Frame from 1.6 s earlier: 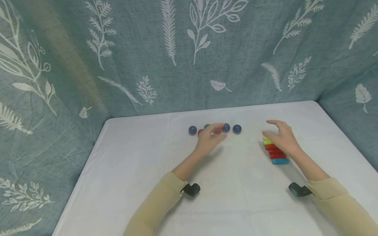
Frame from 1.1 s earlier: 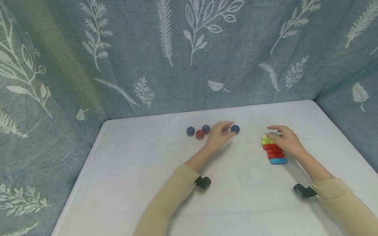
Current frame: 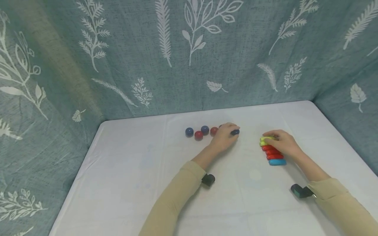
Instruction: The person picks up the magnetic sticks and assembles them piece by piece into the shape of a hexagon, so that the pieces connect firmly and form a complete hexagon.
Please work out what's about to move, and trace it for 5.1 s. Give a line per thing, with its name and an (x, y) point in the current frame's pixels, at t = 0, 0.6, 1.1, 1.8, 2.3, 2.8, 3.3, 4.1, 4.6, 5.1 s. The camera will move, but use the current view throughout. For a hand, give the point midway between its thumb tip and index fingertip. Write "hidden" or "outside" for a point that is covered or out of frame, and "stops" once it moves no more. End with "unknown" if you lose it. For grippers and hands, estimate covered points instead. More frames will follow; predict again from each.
dark blue magnetic ball: (235, 132) (235, 137) (232, 141) (222, 150) (217, 154) (211, 162) (206, 171) (205, 173) stops
yellow-green magnetic stick: (267, 139) (267, 138) (263, 137) (254, 137) (246, 142) (240, 146) (235, 153) (222, 167) (217, 169) (215, 171)
left hand: (230, 131) (231, 135) (227, 140) (217, 148) (212, 153) (206, 161) (201, 169) (200, 172) (200, 172) (200, 175)
right hand: (254, 137) (254, 136) (250, 135) (242, 136) (234, 141) (229, 146) (222, 153) (210, 167) (206, 169) (207, 160)

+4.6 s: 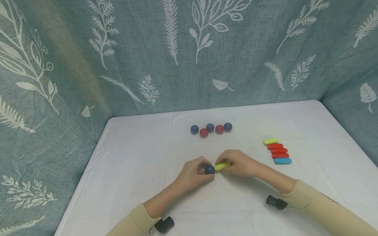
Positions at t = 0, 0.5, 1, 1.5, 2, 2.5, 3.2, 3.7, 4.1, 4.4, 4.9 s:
dark blue magnetic ball: (210, 170) (210, 172) (209, 172) (209, 172) (210, 172) (209, 172) (209, 172) (210, 174) (208, 177) (206, 180) (205, 181)
dark blue magnetic ball: (228, 127) (228, 127) (228, 127) (228, 127) (230, 133) (233, 148) (232, 160) (231, 161) (227, 162) stops
right hand: (210, 167) (212, 158) (222, 126) (219, 126) (221, 133) (224, 147) (222, 160) (221, 161) (219, 162) (225, 157) (256, 139)

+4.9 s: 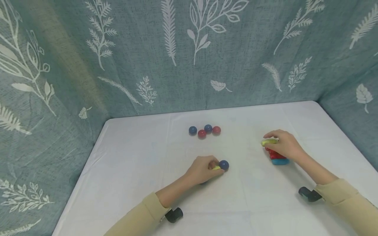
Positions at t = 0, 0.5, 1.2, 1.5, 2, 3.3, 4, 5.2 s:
dark blue magnetic ball: (224, 165) (224, 166) (223, 165) (223, 166) (222, 166) (211, 166) (211, 166) hidden
yellow-green magnetic stick: (269, 142) (268, 142) (252, 146) (243, 155) (236, 160) (224, 165) (223, 165) hidden
red magnetic ball: (216, 130) (216, 130) (216, 130) (216, 130) (216, 130) (216, 130) (221, 134) (237, 161)
right hand: (254, 140) (254, 140) (239, 146) (230, 154) (222, 160) (212, 138) (211, 135) (226, 161)

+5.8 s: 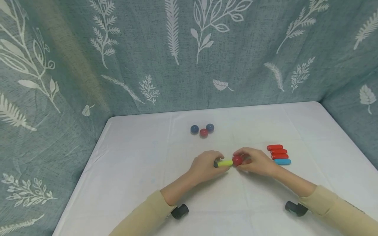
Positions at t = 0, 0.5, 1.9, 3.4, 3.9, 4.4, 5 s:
dark blue magnetic ball: hidden (187, 177) (182, 177) (173, 181) (166, 184) stops
yellow-green magnetic stick: hidden hidden hidden (184, 175) (178, 177) stops
dark blue magnetic ball: (215, 165) hidden hidden (194, 168) (188, 170) stops
red magnetic ball: (237, 161) (236, 161) (231, 163) (223, 162) (216, 163) hidden hidden
red magnetic stick: (275, 147) (275, 147) (266, 146) (235, 162) (227, 163) stops
left hand: (217, 162) (226, 160) (223, 161) (222, 161) (218, 163) stops
right hand: (227, 160) (228, 160) (252, 146) (225, 161) (218, 148) (205, 128) (201, 128)

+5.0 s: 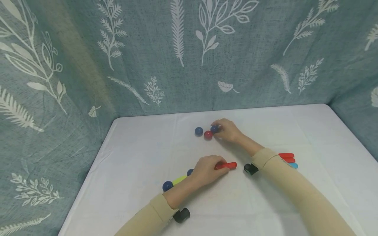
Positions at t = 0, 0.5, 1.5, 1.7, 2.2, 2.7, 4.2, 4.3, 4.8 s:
dark blue magnetic ball: (214, 129) (224, 135) (241, 161) stops
red magnetic stick: (286, 155) (286, 155) (286, 155) (286, 155) (286, 155) (286, 155) (267, 153) (264, 155) (251, 161)
left hand: (219, 165) (219, 165) (218, 165) (218, 165) (226, 162) (233, 162) (232, 162) stops
right hand: (206, 130) (215, 135) (230, 160) (230, 161) (231, 161) (238, 159) (254, 152) (250, 154) (238, 161)

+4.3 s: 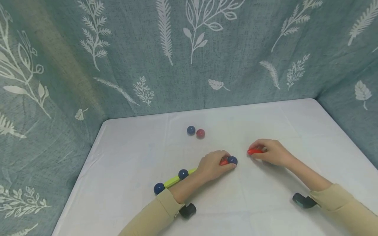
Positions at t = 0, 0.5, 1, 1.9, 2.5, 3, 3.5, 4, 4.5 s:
dark blue magnetic ball: (159, 189) (157, 190) (149, 191) (141, 194) stops
yellow-green magnetic stick: (171, 182) (169, 182) (161, 184) (153, 186) (152, 187) (153, 187) (153, 187) (153, 187) (149, 187)
dark blue magnetic ball: (183, 174) (181, 174) (173, 176) (165, 179) (164, 179) (165, 179) (165, 180) (165, 179) (169, 176)
yellow-green magnetic stick: (192, 171) (190, 171) (183, 173) (178, 174) (177, 175) (178, 175) (177, 175) (178, 175) (181, 171)
red magnetic stick: (224, 163) (222, 163) (215, 164) hidden hidden hidden hidden hidden (202, 166)
dark blue magnetic ball: (233, 161) (231, 160) (223, 161) (214, 162) stops
red magnetic stick: (255, 151) (243, 158) (235, 160) (227, 162) (226, 162) (227, 162) stops
red magnetic ball: (200, 134) (200, 134) (200, 134) (200, 134) (201, 133) (224, 141) (240, 156) (239, 157) (237, 156)
left hand: (224, 160) (222, 160) (216, 160) (213, 163) (212, 163) (213, 162) (213, 162) (213, 162) (195, 163)
right hand: (242, 151) (230, 159) (222, 160) (202, 137) (192, 135) (215, 142) (230, 155) (226, 158) (218, 159)

